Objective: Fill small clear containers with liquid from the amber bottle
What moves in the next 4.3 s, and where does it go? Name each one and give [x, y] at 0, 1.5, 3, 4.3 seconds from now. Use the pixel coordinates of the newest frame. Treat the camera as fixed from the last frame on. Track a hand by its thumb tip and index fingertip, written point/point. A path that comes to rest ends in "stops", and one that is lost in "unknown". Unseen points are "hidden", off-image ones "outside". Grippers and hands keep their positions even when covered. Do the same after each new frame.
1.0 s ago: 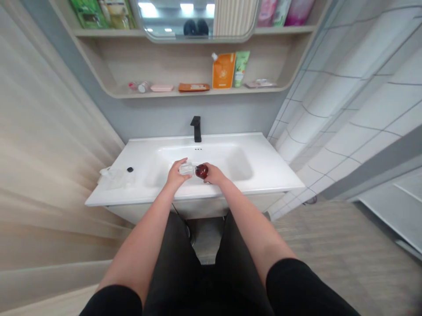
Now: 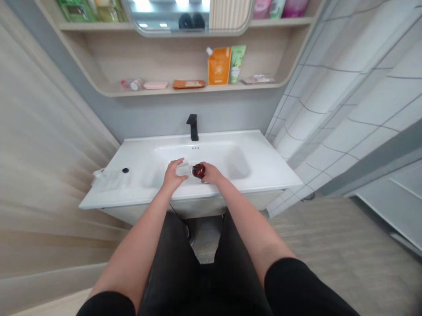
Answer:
small clear bottle: [183, 169] [183, 166] [188, 158] [198, 151]
left hand: [188, 176]/[185, 160] [187, 173]/[186, 156] [189, 165]/[194, 149] [195, 158]/[205, 147]
right hand: [203, 181]/[198, 167] [202, 180]/[198, 165] [199, 177]/[199, 162] [198, 173]/[202, 158]

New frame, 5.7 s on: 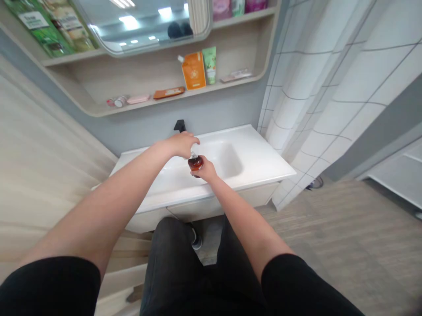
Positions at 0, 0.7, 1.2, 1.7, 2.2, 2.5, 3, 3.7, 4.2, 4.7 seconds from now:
amber bottle: [196, 165] [196, 165] [196, 165] [195, 166] [212, 157] [254, 147] [261, 149] stops
small clear bottle: [194, 150] [195, 149] [190, 150] [162, 174] [163, 174] [164, 174] [164, 175] [177, 177] [201, 173] [199, 174]
left hand: [189, 156]/[199, 145] [189, 156]/[200, 146] [185, 158]/[195, 145] [170, 177]/[160, 167] [170, 175]/[162, 172] [171, 176]/[162, 173] [171, 177]/[163, 172] [178, 185]/[175, 170] [154, 177]/[155, 174] [132, 194]/[130, 192]
right hand: [191, 173]/[196, 158] [191, 173]/[196, 158] [191, 173]/[196, 158] [191, 173]/[196, 159] [208, 162]/[216, 150] [247, 150]/[258, 144] [264, 147]/[281, 139] [178, 185]/[179, 169] [199, 179]/[200, 167] [198, 180]/[199, 167]

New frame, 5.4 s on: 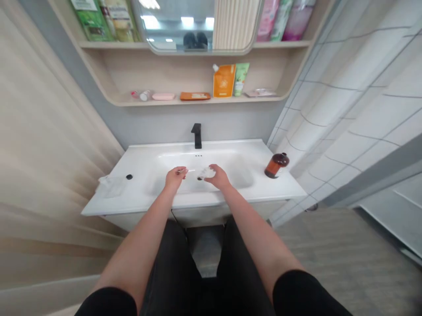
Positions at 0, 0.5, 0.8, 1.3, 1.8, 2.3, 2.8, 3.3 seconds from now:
small clear bottle: [208, 173] [205, 178] [202, 181] stops
white pump head: [185, 171] [190, 175] [193, 178] stops
left hand: [189, 170]/[186, 170] [194, 175]/[192, 174] [197, 178]/[195, 178] [195, 180]/[196, 175] [196, 181]/[197, 176] [195, 182]/[196, 173] [195, 182]/[197, 176] [196, 180]/[196, 178]
right hand: [204, 181]/[207, 169] [202, 186]/[201, 172] [198, 188]/[198, 173] stops

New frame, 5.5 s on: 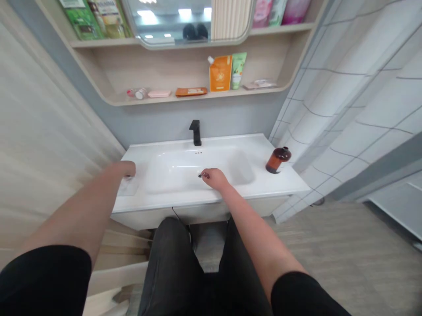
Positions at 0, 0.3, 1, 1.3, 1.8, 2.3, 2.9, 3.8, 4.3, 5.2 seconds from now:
amber bottle: [277, 160] [277, 160] [277, 160] [277, 160] [277, 160] [277, 160] [255, 159] [197, 176] stops
black bottle cap: hidden [146, 162] [198, 174] [200, 175] [189, 179] hidden hidden [187, 163] [191, 170] [194, 168]
right hand: [204, 177]/[201, 176] [204, 176]/[201, 176] [203, 178]/[199, 172] [202, 178]/[201, 175] [203, 176]/[201, 174] [271, 160]/[296, 156] [247, 163]/[257, 154] [195, 185]/[196, 173] stops

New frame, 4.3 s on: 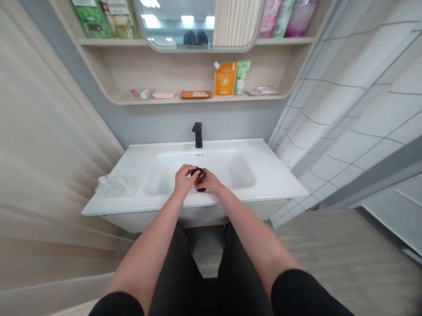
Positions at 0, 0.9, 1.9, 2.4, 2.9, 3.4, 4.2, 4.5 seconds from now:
amber bottle: [200, 179] [200, 179] hidden hidden [105, 192] stops
small clear bottle: [130, 185] [130, 185] [130, 185] [130, 185] [130, 185] [130, 185] [133, 186] [158, 178]
black bottle cap: [194, 171] [196, 170] hidden hidden [97, 179] stops
right hand: [197, 186]/[199, 176] [196, 187]/[199, 176] [193, 183]/[194, 171] [195, 181]/[195, 173] [197, 179]/[197, 173] [202, 177]/[202, 177] [201, 177]/[200, 178] [196, 181]/[196, 175]

